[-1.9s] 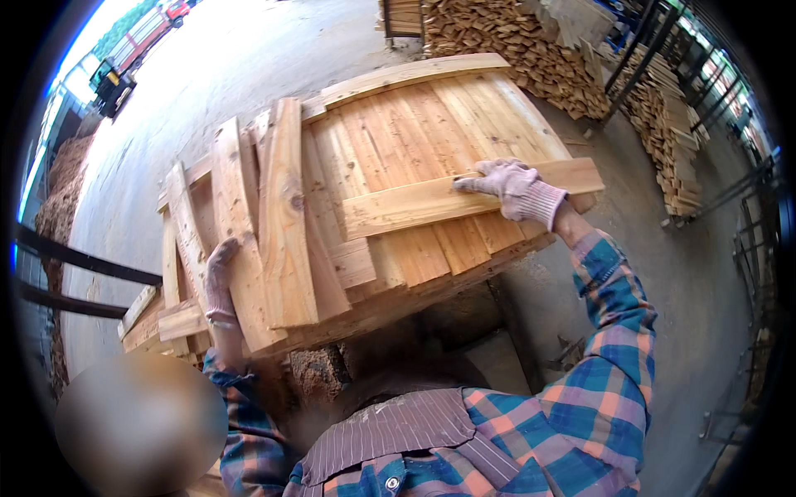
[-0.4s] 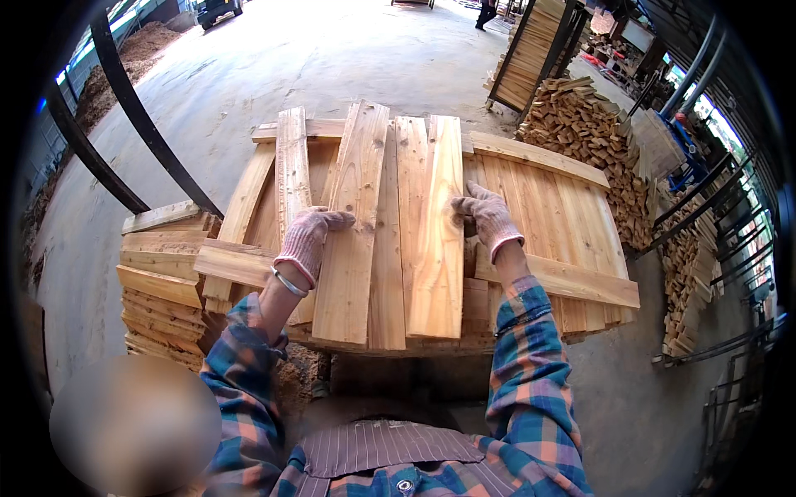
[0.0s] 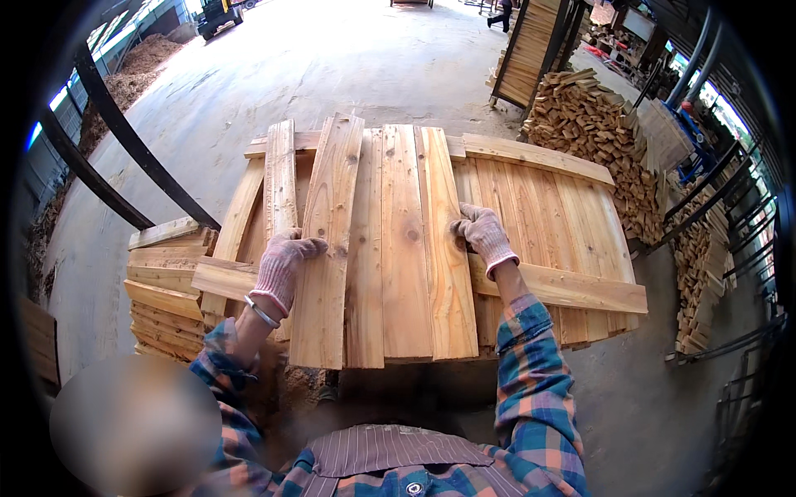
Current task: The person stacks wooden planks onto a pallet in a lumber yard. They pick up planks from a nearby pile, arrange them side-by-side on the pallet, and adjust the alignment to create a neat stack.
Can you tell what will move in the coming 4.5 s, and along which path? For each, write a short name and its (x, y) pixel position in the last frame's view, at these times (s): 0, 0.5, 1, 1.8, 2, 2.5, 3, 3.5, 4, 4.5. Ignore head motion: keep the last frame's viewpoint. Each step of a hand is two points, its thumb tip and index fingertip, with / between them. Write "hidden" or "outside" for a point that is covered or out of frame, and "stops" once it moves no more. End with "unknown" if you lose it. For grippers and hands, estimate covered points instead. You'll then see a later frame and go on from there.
rough-edged wooden plank: (281, 205) (281, 205) (284, 223) (353, 242) stops
wide wooden plank: (326, 236) (338, 237) (331, 238) (323, 240) (304, 236) (301, 231) (297, 232) (288, 230) (294, 229) (285, 248)
yellowish wooden plank: (446, 239) (407, 240) stops
tan wooden plank: hidden hidden (465, 249) (461, 245) (456, 240) (438, 247) (439, 240) (438, 251) (448, 244) (454, 223)
left hand: (314, 240)/(315, 244) (310, 238)/(315, 222) (291, 221)/(282, 216) (337, 237)/(310, 200) (315, 227)/(286, 195) (307, 211)/(305, 205) (303, 206)/(281, 194) (285, 201)/(278, 189) (293, 200)/(278, 189) (265, 253)/(240, 242)
right hand: (456, 223)/(460, 207) (310, 202)/(349, 168) (435, 227)/(462, 182) (430, 223)/(462, 173) (426, 214)/(456, 181) (413, 219)/(444, 183) (423, 204)/(450, 177) (430, 210)/(445, 189) (439, 211)/(456, 191) (448, 195)/(449, 177)

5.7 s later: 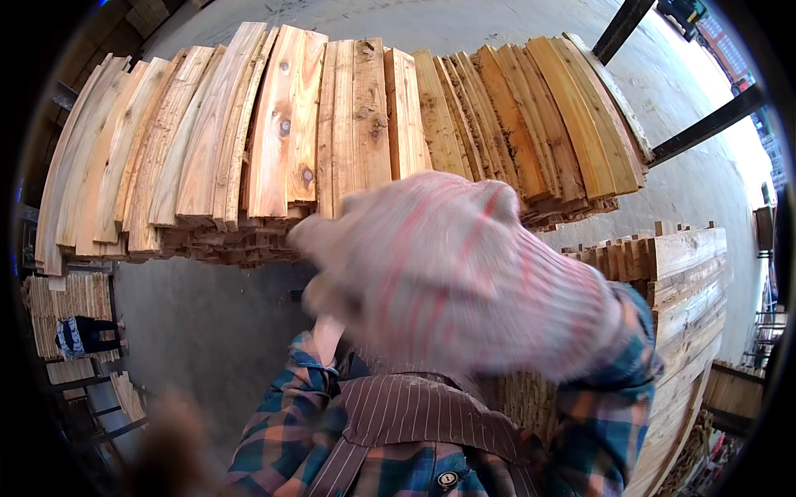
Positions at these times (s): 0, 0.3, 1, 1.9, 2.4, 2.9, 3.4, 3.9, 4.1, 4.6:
bundle of wooden planks: (367, 118) (371, 133) (357, 127) (380, 122) (390, 120) (400, 169) (427, 243) (576, 240) (659, 373) (645, 478)
left hand: (353, 249)/(355, 246) (345, 223)/(359, 224) (370, 234)/(347, 233) (337, 209)/(367, 205) (368, 197)/(388, 194) (351, 255)/(358, 249) (389, 283)/(384, 257) (543, 234)/(546, 191) (644, 347)/(669, 304) (667, 430)/(670, 430)
right hand: (382, 304)/(376, 263) (402, 226)/(435, 193) (371, 219)/(398, 175) (416, 184)/(419, 170) (455, 168)/(441, 171) (455, 236)/(442, 234) (488, 263)/(455, 238) (653, 374)/(655, 283) (676, 473)/(696, 409) (638, 496)/outside

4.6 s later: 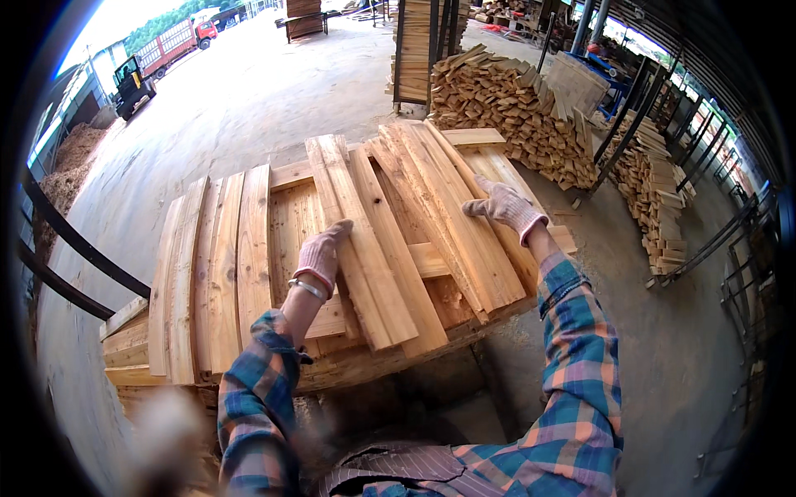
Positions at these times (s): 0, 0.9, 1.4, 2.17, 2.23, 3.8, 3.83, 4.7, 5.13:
rough-edged wooden plank: (184, 276) (184, 276) (184, 276) (184, 276) (184, 276) (184, 276) (184, 276) (202, 284) (361, 398)
bundle of wooden planks: (410, 234) (428, 237) (394, 240) (378, 241) (375, 241) (394, 240) (394, 241) (337, 267) (337, 267)
left hand: (340, 233)/(348, 219) (332, 254)/(292, 219) (310, 246)/(272, 212) (278, 244)/(267, 238) (279, 242)/(270, 240) (262, 266)/(238, 248) (261, 266)/(237, 248) (218, 299)/(188, 266) (328, 416)/(346, 398)
right hand: (461, 208)/(479, 173) (510, 218)/(525, 177) (461, 215)/(479, 190) (512, 198)/(513, 187) (510, 201)/(514, 189) (508, 191)/(507, 170) (514, 189)/(515, 168) (399, 285)/(372, 247) (398, 374)/(365, 360)

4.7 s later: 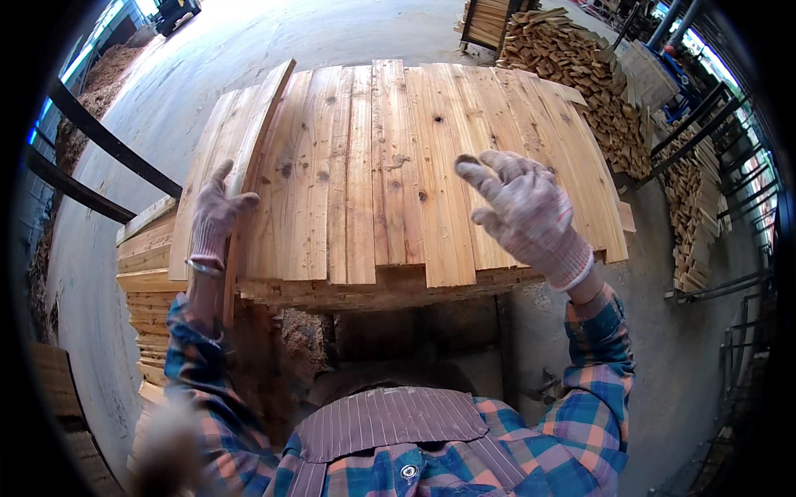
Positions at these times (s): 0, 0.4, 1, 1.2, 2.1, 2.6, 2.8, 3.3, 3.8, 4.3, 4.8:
rough-edged wooden plank: (246, 180) (417, 329) (411, 289) (450, 252) (447, 216) (329, 282) (312, 283) (254, 222) (262, 221) (235, 225) (235, 225)
wooden plank with dark knots: hidden hidden hidden hidden hidden (174, 408) (174, 408) (174, 408) (174, 408) (174, 408) (167, 428)
left hand: (264, 197)/(234, 159) (369, 342)/(403, 324) (385, 312)/(395, 290) (409, 337)/(422, 309) (401, 265)/(409, 240) (271, 319)/(262, 305) (266, 297)/(269, 292) (244, 294)/(239, 273) (252, 205)/(239, 193) (243, 462)/(253, 472) (225, 424)/(223, 428)
right hand: (483, 211)/(469, 163) (460, 307)/(436, 284) (459, 280)/(432, 259) (502, 283)/(502, 239) (495, 273)/(510, 227) (423, 299)/(402, 265) (392, 291)/(353, 268) (323, 250)/(294, 200) (331, 231)/(305, 190) (287, 324)/(253, 295) (200, 410)/(200, 398)

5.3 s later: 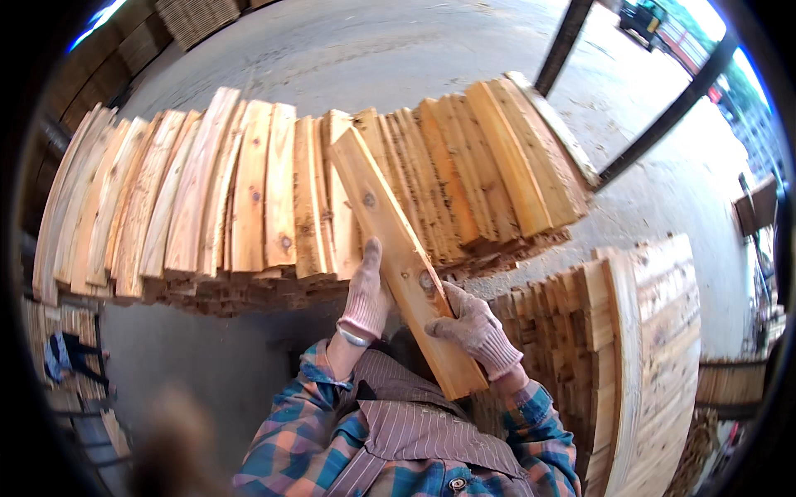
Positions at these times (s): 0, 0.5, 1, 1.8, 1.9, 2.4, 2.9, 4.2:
rough-edged wooden plank: (626, 367) (624, 386) (612, 374) (626, 325) stops
wooden plank with dark knots: (400, 258) (704, 316) (693, 311) hidden hidden hidden hidden hidden
bundle of pale wooden planks: (189, 186) (189, 186) (189, 186) (189, 186) (189, 186) (185, 194) (188, 189) (275, 241)
pale pinkish wooden plank: hidden hidden hidden hidden hidden (195, 182) (197, 179) (306, 222)
left hand: (375, 250)/(403, 253) (647, 353)/(658, 315) (632, 362)/(642, 331) (643, 344)/(650, 311) (595, 344)/(595, 294) (182, 259)/(162, 275) (160, 265)/(162, 273) (242, 285)/(248, 276)
right hand: (432, 324)/(438, 288) (669, 378)/(697, 344) (682, 358)/(693, 339) (682, 262)/(691, 218) (650, 243)/(654, 184) (327, 229)/(328, 191) (217, 233)/(220, 243) (325, 247)/(327, 237)

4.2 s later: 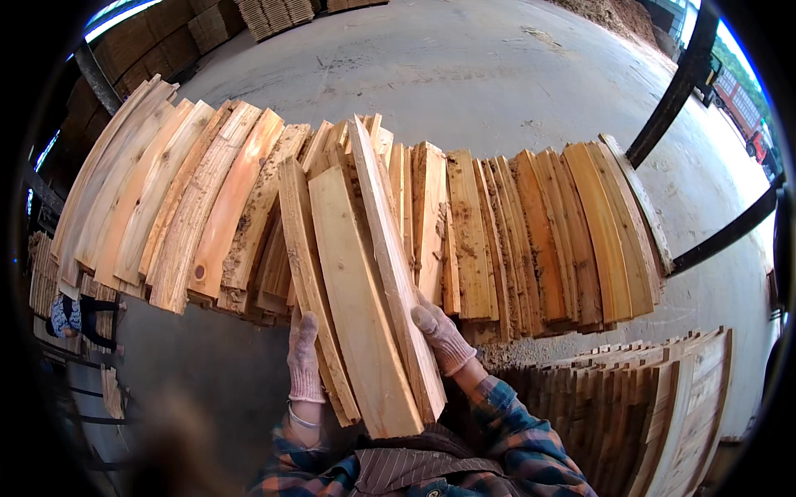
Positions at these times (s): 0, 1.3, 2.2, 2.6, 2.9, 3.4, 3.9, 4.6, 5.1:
bundle of pale wooden planks: (354, 286) (683, 474) (685, 479) (695, 478) (696, 478) (696, 471) (682, 491) stops
pale pinkish wooden plank: (396, 273) (679, 468) (694, 440) (701, 436) (700, 438) (687, 456) outside hidden hidden
left hand: (308, 327)/(311, 312) (695, 449)/(704, 408) (689, 463)/(707, 447) (685, 477)/(706, 449) (684, 483)/(709, 448) (678, 486)/(707, 444) outside/(674, 495) (666, 487)/(677, 478) (661, 496)/(675, 487)
right hand: (418, 311)/(411, 290) (685, 478)/(689, 486) unknown

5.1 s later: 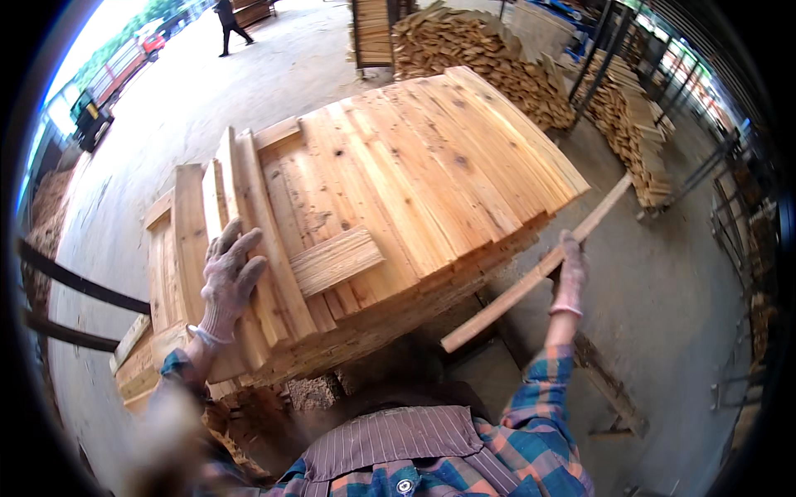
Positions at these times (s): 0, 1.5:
bundle of pale wooden planks: (236, 255) (220, 270)
pale pinkish wooden plank: (547, 263) (438, 180)
left hand: (260, 263)/(252, 236) (225, 271)/(190, 219)
right hand: (563, 229)/(563, 224) (394, 197)/(376, 153)

